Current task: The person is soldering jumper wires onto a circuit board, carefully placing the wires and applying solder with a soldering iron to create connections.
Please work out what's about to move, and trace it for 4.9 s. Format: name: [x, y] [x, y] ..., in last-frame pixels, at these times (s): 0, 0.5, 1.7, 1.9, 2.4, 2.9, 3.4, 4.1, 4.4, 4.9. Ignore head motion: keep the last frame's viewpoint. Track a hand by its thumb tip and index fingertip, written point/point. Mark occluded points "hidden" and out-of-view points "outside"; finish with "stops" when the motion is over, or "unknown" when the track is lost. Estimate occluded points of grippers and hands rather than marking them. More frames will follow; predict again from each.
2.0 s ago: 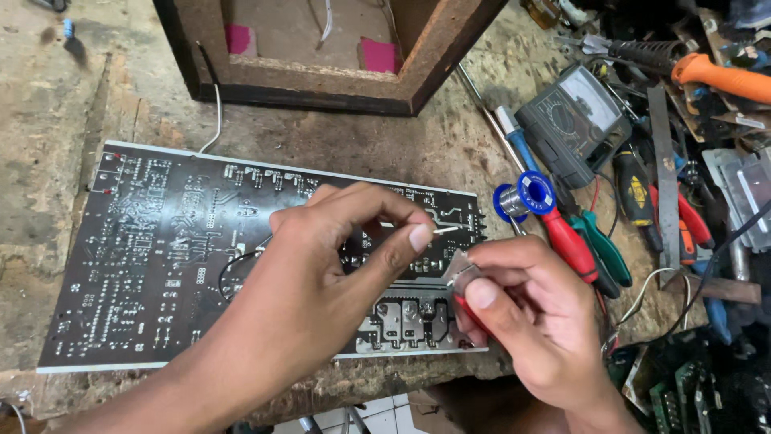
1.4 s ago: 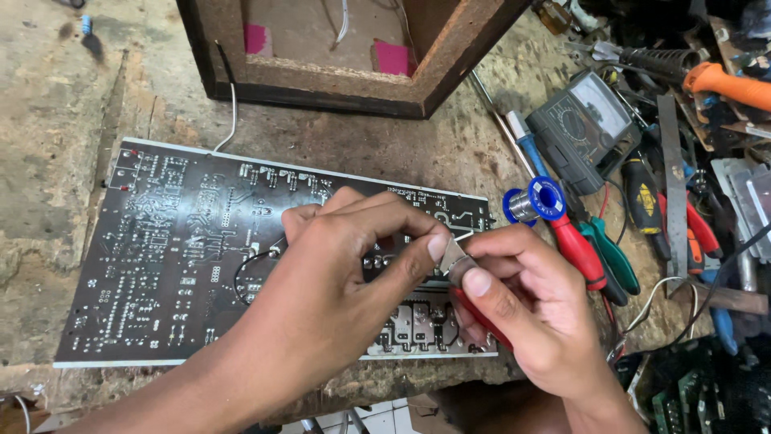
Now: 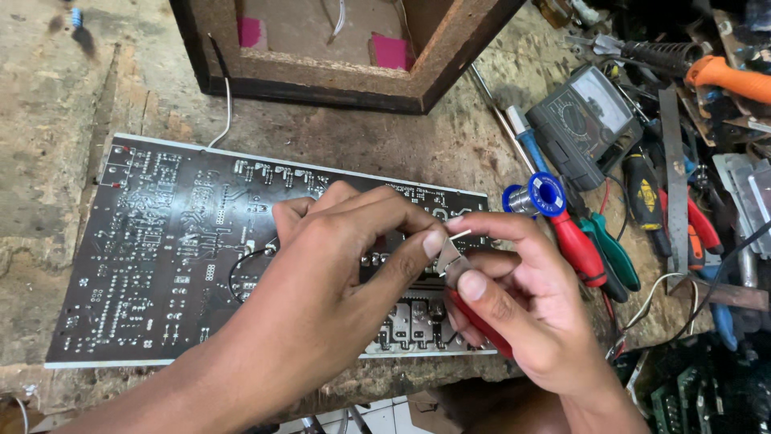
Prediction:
red-handled utility knife: [470, 304] [469, 297] [469, 292] [469, 291] [498, 300] [465, 297] [470, 292] [537, 261] [479, 293] [471, 299]
thin white jumper wire: [453, 236] [453, 231] [451, 219] [451, 218] [437, 216] [452, 230] [454, 224] [438, 219] [451, 225] [449, 232]
left hand: [442, 242]/[440, 264] [444, 238]/[448, 256] [439, 226]/[437, 250] [439, 232]/[443, 246] [432, 226]/[424, 253] [439, 232]/[438, 259] [439, 227]/[444, 254] [428, 233]/[427, 251] [443, 238]/[441, 251] [439, 244]/[436, 248]
right hand: [466, 281]/[455, 229] [468, 274]/[457, 228] [469, 263]/[457, 215] [468, 258]/[456, 211] [497, 269]/[483, 209] [464, 279]/[452, 218] [464, 268]/[451, 219] [539, 223]/[536, 174] [475, 279]/[465, 220] [466, 283]/[453, 230]

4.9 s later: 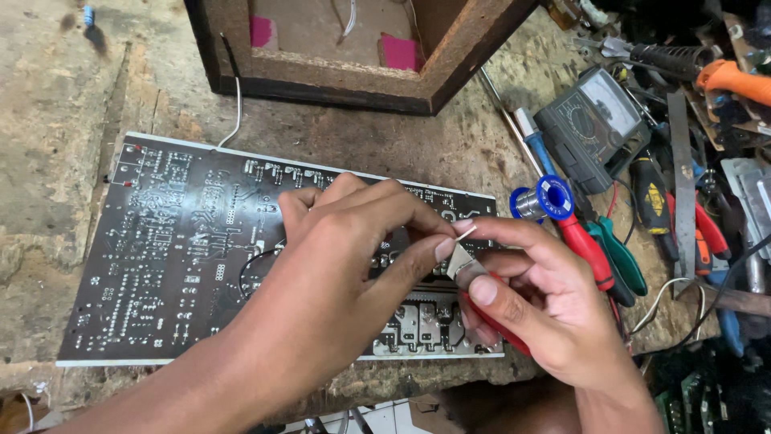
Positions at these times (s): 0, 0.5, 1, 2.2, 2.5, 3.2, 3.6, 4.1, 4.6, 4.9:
red-handled utility knife: [481, 304] [482, 309] [484, 306] [482, 321] [482, 314] [486, 308] [542, 270] [501, 305] [489, 299] [484, 305]
thin white jumper wire: [460, 236] [458, 243] [460, 243] [466, 256] [468, 251] [469, 242] [455, 250] [454, 231] [453, 247] [466, 261]
left hand: [451, 248]/[447, 252] [447, 250]/[451, 255] [445, 255]/[445, 260] [429, 255]/[451, 269] [440, 259]/[458, 266] [449, 255]/[451, 269] [440, 263]/[450, 267] [449, 244]/[449, 252] [448, 271]/[452, 262] [455, 277]/[449, 273]
right hand: [477, 288]/[463, 234] [476, 292]/[463, 238] [480, 285]/[464, 237] [477, 301]/[454, 241] [478, 298]/[457, 238] [480, 285]/[463, 228] [541, 239]/[531, 174] [500, 288]/[506, 263] [481, 295]/[485, 271] [483, 295]/[492, 281]

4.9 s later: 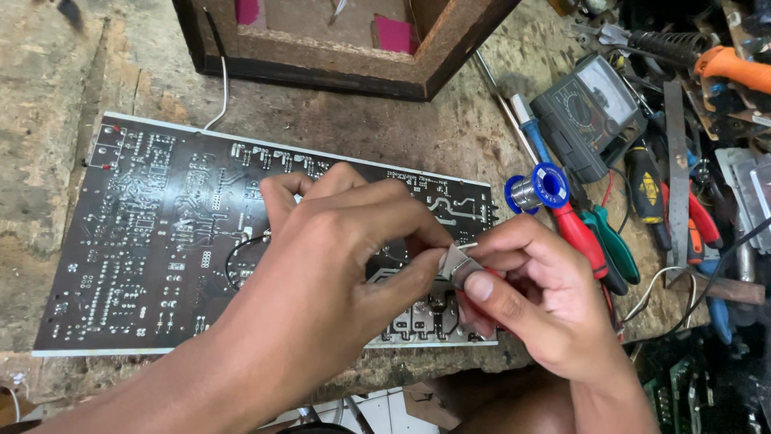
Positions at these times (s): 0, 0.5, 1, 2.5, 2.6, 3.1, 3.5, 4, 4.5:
red-handled utility knife: [478, 293] [484, 302] [486, 297] [524, 258] [543, 267] [481, 298] [475, 294] [475, 291] [484, 292]
thin white jumper wire: [460, 247] [467, 246] [466, 238] [466, 257] [462, 243] [466, 238] [464, 227] stops
left hand: [449, 263]/[443, 260] [453, 270]/[457, 265] [454, 270]/[457, 270] [458, 274]/[459, 279] [456, 263]/[452, 273] [453, 243]/[462, 262] [447, 235]/[452, 252] [448, 235]/[456, 255] [451, 245]/[457, 246]
right hand: [477, 283]/[487, 269] [480, 282]/[484, 273] [480, 276]/[486, 262] [523, 219]/[532, 212] [541, 235]/[550, 223] [479, 281]/[460, 223] [471, 275]/[455, 212] [473, 272]/[455, 212] [477, 270]/[461, 218]

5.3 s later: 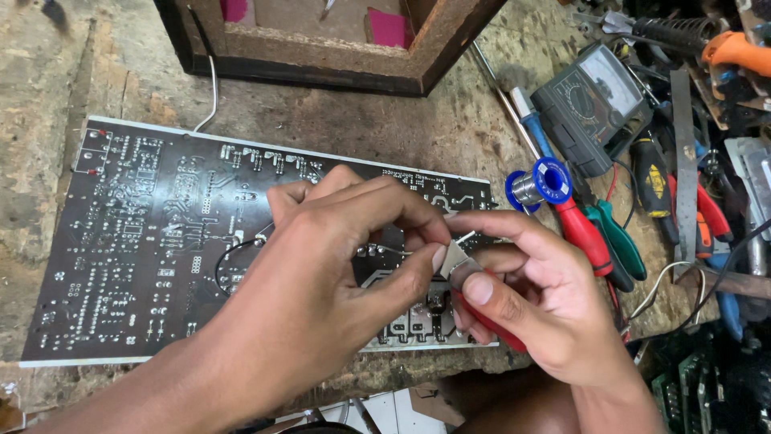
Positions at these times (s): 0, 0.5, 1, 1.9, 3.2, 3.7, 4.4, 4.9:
red-handled utility knife: [476, 305] [514, 284] [479, 309] [473, 294] [475, 300] [478, 297] stops
thin white jumper wire: [459, 240] [458, 257] [461, 242] [457, 231] [459, 235] [463, 231] [456, 225] [452, 224]
left hand: [442, 270]/[448, 259] [447, 274]/[447, 274] [446, 258]/[448, 254] [438, 244]/[446, 254] [442, 250]/[451, 245] [444, 241]/[451, 247] [439, 234]/[448, 240] [437, 232]/[447, 238]
right hand: [471, 284]/[451, 226] [511, 249]/[501, 224] [480, 287]/[470, 238] [470, 275]/[463, 225] [474, 276]/[467, 230] [475, 274]/[466, 225] [476, 271]/[468, 219] [473, 267]/[462, 213]

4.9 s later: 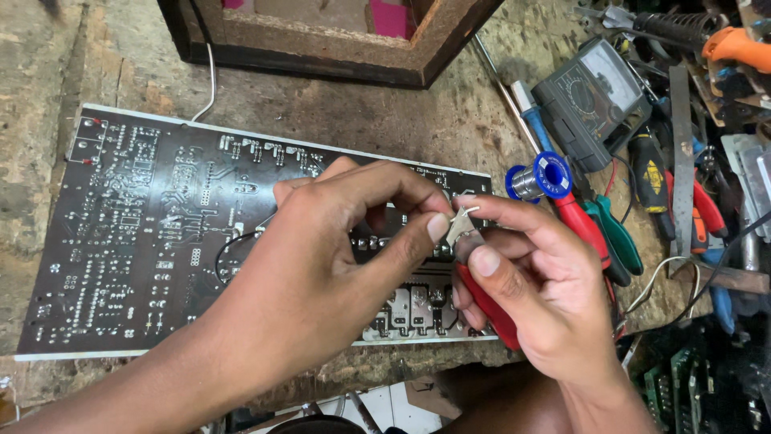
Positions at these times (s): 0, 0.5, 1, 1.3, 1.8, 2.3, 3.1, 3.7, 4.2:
red-handled utility knife: [478, 286] [477, 281] [506, 286] [481, 295] [477, 297] [470, 283] [530, 268] [570, 223] [533, 282]
thin white jumper wire: [458, 216] [454, 209] [461, 223] [464, 230] [463, 232] [463, 221] [471, 240] [462, 244] [463, 253]
left hand: [443, 224]/[452, 230] [440, 215]/[448, 223] [447, 235]/[454, 241] [451, 243]/[457, 243] [450, 256]/[454, 246] [439, 242]/[452, 230] [463, 259]/[460, 250] [443, 265]/[446, 270] [458, 268]/[455, 273]
right hand: [477, 260]/[465, 205] [474, 249]/[461, 195] [506, 262]/[476, 234] [484, 278]/[477, 243] [475, 274]/[469, 223] [474, 260]/[464, 214] [470, 248]/[466, 238] [512, 192]/[517, 199] [475, 248]/[474, 248]

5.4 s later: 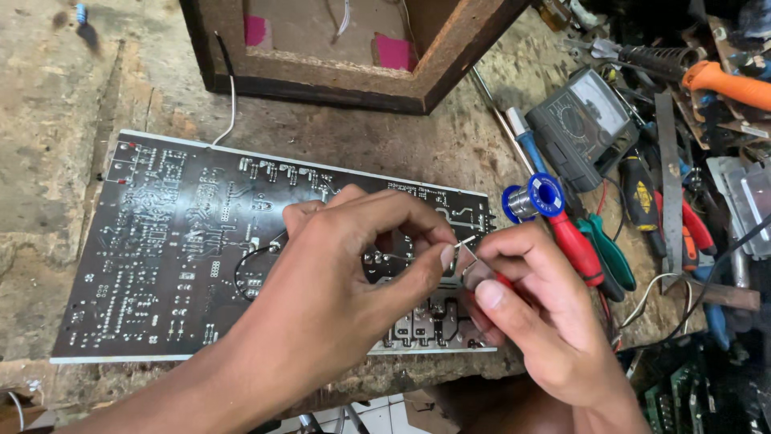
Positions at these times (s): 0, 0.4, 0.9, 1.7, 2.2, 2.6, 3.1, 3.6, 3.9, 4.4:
red-handled utility knife: [488, 291] [485, 292] [498, 307] [476, 302] [510, 281] [529, 281] [526, 276] [489, 286] [482, 281] [480, 296]
thin white jumper wire: [459, 244] [462, 246] [463, 248] [459, 236] [459, 240] [469, 260] [459, 264] [458, 231] stops
left hand: [450, 268]/[457, 258] [448, 263]/[456, 263] [453, 270]/[459, 261] [445, 250]/[453, 251] [450, 255]/[456, 257] [461, 268]/[456, 279] [450, 270]/[431, 278] [448, 250]/[454, 246] [452, 254]/[448, 256] [443, 254]/[450, 249]
right hand: [485, 290]/[480, 264] [484, 293]/[481, 277] [499, 295]/[493, 275] [474, 277]/[474, 258] [497, 278]/[485, 245] [474, 263]/[482, 242] [472, 255]/[479, 263] [485, 290]/[484, 259] [482, 282]/[479, 256] [478, 274]/[480, 263]

